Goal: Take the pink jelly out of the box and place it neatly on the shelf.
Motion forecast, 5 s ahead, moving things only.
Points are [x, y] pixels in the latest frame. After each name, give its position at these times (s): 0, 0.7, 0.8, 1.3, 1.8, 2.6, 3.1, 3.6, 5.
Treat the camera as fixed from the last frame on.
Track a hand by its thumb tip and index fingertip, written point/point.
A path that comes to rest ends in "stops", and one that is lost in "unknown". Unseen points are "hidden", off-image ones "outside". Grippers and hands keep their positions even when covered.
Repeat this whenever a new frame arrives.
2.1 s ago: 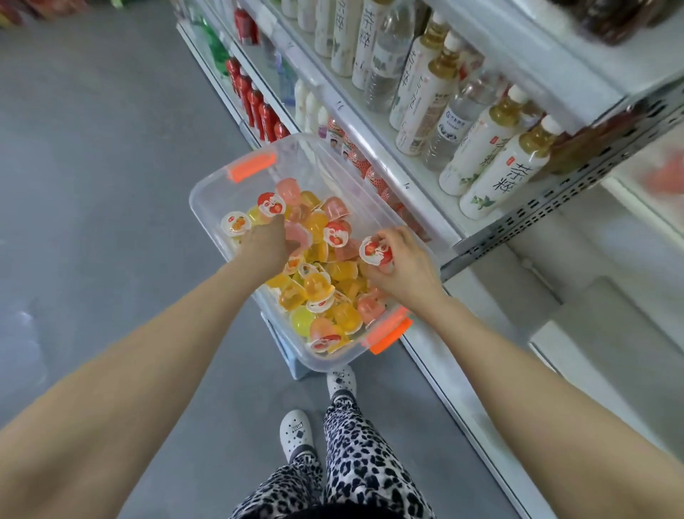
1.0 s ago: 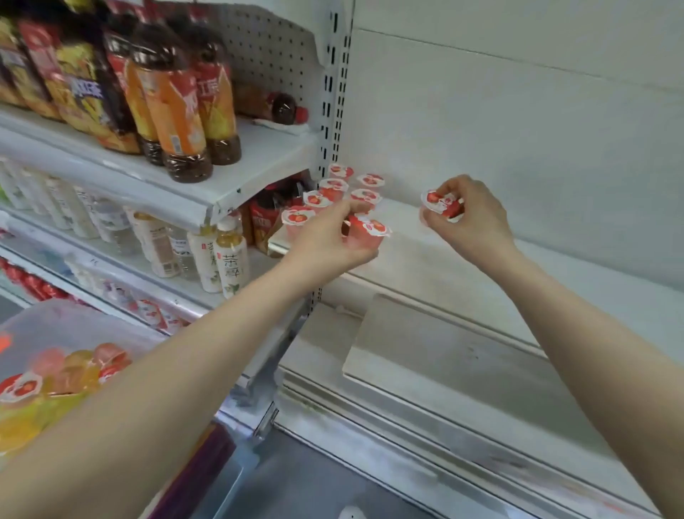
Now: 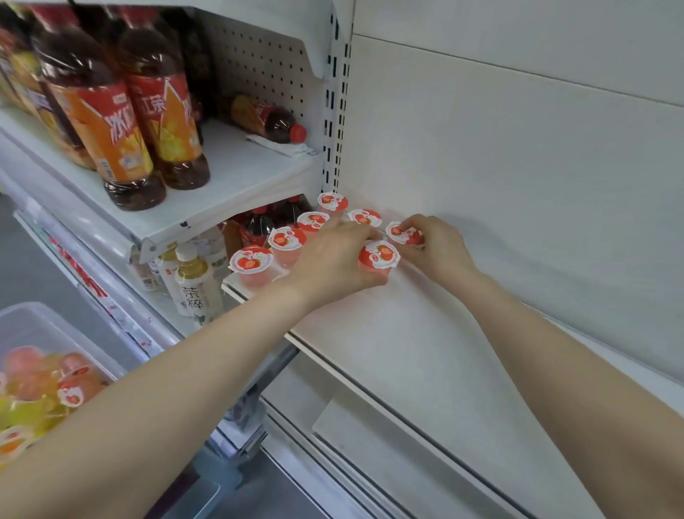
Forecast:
pink jelly cup: [47, 398] [47, 398] [47, 398] [47, 398] [47, 398] [47, 398] [47, 405] [66, 410] [358, 335]
pink jelly cup: outside outside outside outside outside outside outside outside [213, 363]
left hand: [383, 274]/[378, 240] [392, 280]/[384, 238] [393, 276]/[384, 234] [313, 268]/[310, 229] outside outside outside outside [240, 382]/[244, 330]
right hand: [393, 244]/[401, 233] [408, 249]/[403, 231] [410, 246]/[408, 229] [381, 263]/[385, 235] [133, 385]/[142, 344] [86, 388]/[50, 381] [72, 411]/[54, 383] [85, 424]/[72, 395] [346, 339]/[367, 326]

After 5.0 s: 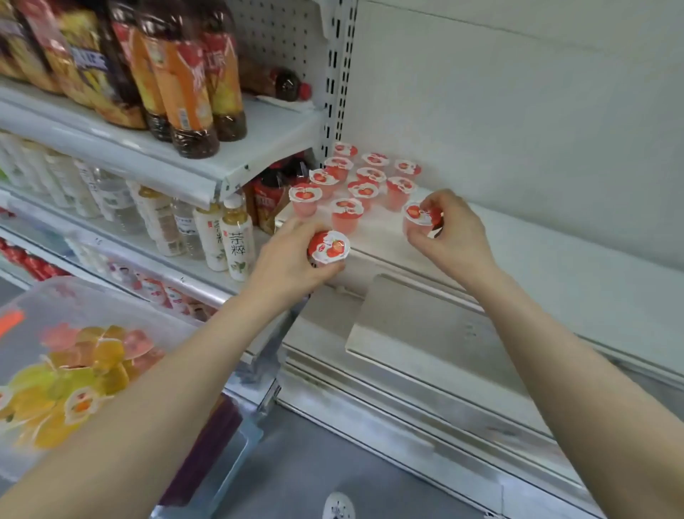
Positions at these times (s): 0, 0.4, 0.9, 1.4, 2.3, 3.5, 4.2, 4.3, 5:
pink jelly cup: [420, 218] [399, 206] [395, 201] stops
pink jelly cup: [329, 248] [350, 237] [386, 225] stops
pink jelly cup: [136, 344] [136, 344] [136, 344] [136, 344] [136, 344] hidden [137, 361] [145, 360] [271, 301]
pink jelly cup: [59, 337] [59, 337] [59, 337] [59, 337] [59, 337] hidden [71, 349] [73, 352] [172, 302]
left hand: [343, 265]/[334, 232] [362, 249]/[351, 217] [396, 231]/[385, 210] [397, 231]/[386, 210] [115, 260]/[113, 237] [44, 362]/[67, 328] [63, 352]/[70, 336] [74, 358]/[79, 340] [186, 329]/[190, 282]
right hand: [411, 225]/[422, 214] [393, 219]/[399, 205] [398, 213]/[398, 197] [419, 199]/[411, 180] [230, 264]/[228, 238] [152, 367]/[129, 345] [129, 366]/[121, 350] [128, 364]/[131, 348] [259, 312]/[277, 301]

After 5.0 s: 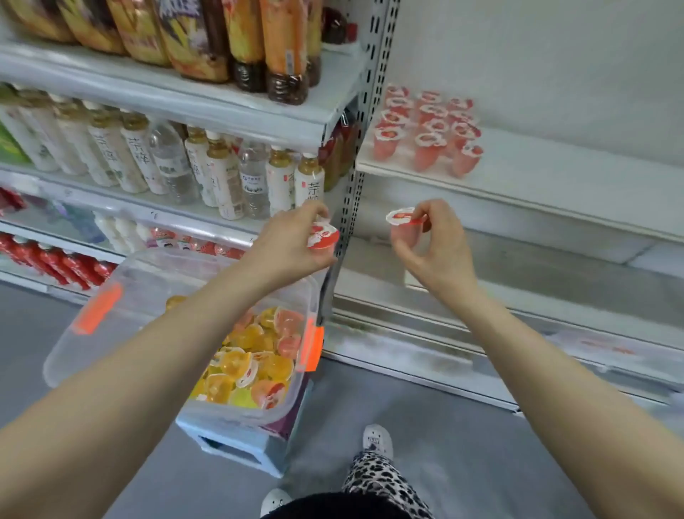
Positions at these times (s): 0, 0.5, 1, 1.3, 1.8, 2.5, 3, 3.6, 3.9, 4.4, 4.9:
pink jelly cup: [404, 226] [555, 139] [508, 114] [493, 111] stops
pink jelly cup: [322, 237] [458, 125] [471, 88] [465, 86] [479, 91] [491, 129] stops
left hand: [337, 259]/[327, 219] [482, 139]/[467, 113] [494, 98]/[481, 75] [489, 93]/[474, 72] [501, 97]/[491, 76] [502, 138]/[495, 116] [514, 120]/[498, 105] [453, 133]/[439, 108] [301, 236]/[290, 219] [201, 360]/[194, 352] [195, 354]/[185, 341]
right hand: [399, 235]/[415, 222] [549, 138]/[563, 131] [505, 114]/[509, 109] [491, 114]/[496, 107] [508, 120]/[508, 100] [524, 121]/[522, 105] [534, 118]/[532, 98] [507, 141]/[506, 112] [408, 218]/[402, 190] [294, 320]/[276, 304] [243, 308]/[220, 302]

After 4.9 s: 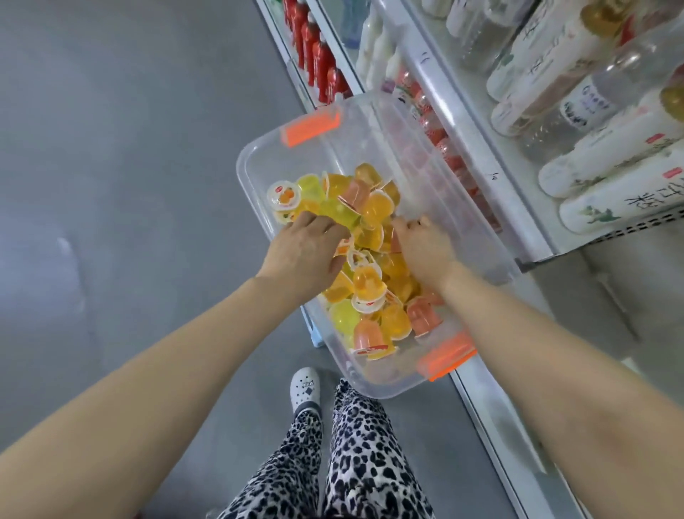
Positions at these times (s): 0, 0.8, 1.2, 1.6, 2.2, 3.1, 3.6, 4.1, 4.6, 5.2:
pink jelly cup: [397, 238] [424, 253] [468, 271] outside outside outside outside stops
pink jelly cup: [355, 194] [376, 212] [389, 224] [543, 292] outside outside outside outside stops
left hand: [344, 251]/[346, 229] [360, 207]/[367, 178] [385, 244]/[388, 207] [538, 328]/[572, 273] outside outside outside outside outside [367, 281]/[368, 267]
right hand: [414, 239]/[400, 212] [427, 259]/[429, 244] [448, 287]/[484, 243] [648, 405]/outside outside outside outside outside outside [452, 298]/[442, 269]

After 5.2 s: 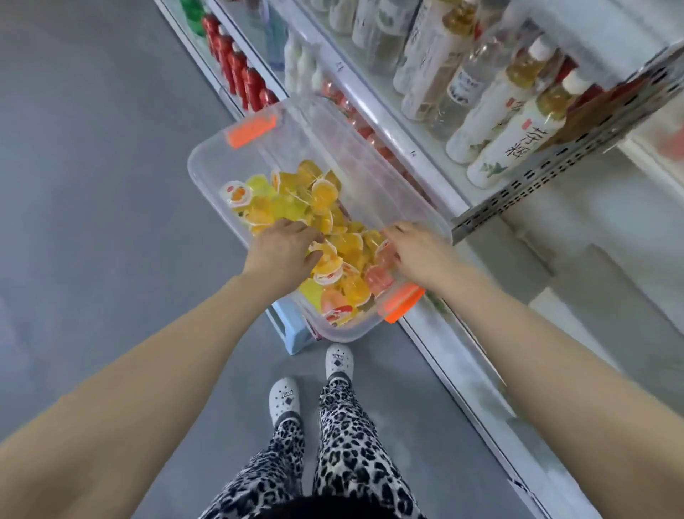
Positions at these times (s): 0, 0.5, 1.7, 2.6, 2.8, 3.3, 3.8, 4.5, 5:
pink jelly cup: [387, 255] hidden [375, 259] [374, 239] [374, 234] [527, 224] outside outside outside
pink jelly cup: [336, 306] [336, 306] [335, 309] [326, 240] [326, 236] [413, 206] outside outside outside
left hand: [321, 248]/[321, 239] [318, 249]/[318, 238] [331, 287]/[357, 296] [327, 255]/[323, 221] [328, 253]/[320, 217] [408, 231]/[402, 188] outside outside outside
right hand: [395, 252]/[383, 231] [388, 252]/[377, 234] [375, 267]/[377, 243] [378, 270]/[380, 238] [361, 244]/[373, 223] [501, 233]/[530, 197] outside outside outside

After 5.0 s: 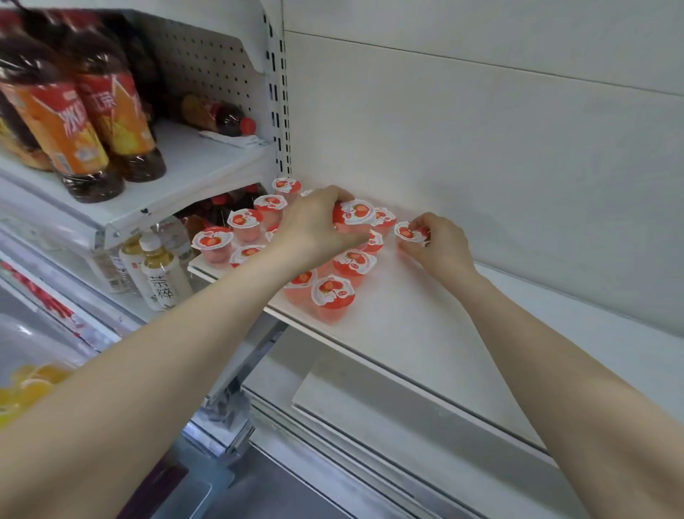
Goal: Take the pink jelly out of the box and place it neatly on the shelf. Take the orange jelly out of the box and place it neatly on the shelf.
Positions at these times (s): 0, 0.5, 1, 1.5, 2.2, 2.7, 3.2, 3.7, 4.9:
pink jelly cup: [354, 216] [404, 244] [403, 258] [394, 262] stops
pink jelly cup: [83, 465] [83, 465] [83, 465] [83, 465] [83, 465] [83, 465] [65, 441] [52, 416] [366, 305]
orange jelly cup: hidden hidden hidden hidden hidden hidden hidden outside [203, 317]
left hand: [368, 233]/[351, 201] [411, 255]/[398, 239] [412, 275]/[398, 239] [318, 251]/[316, 215] outside outside outside outside/[30, 444] [205, 350]/[218, 290]
right hand: [401, 242]/[411, 232] [424, 252]/[416, 229] [455, 247]/[442, 215] [387, 253]/[389, 216] [71, 424]/[79, 388] [72, 463]/[87, 450] [69, 443]/[82, 412] [47, 418]/[72, 401] [341, 313]/[382, 290]

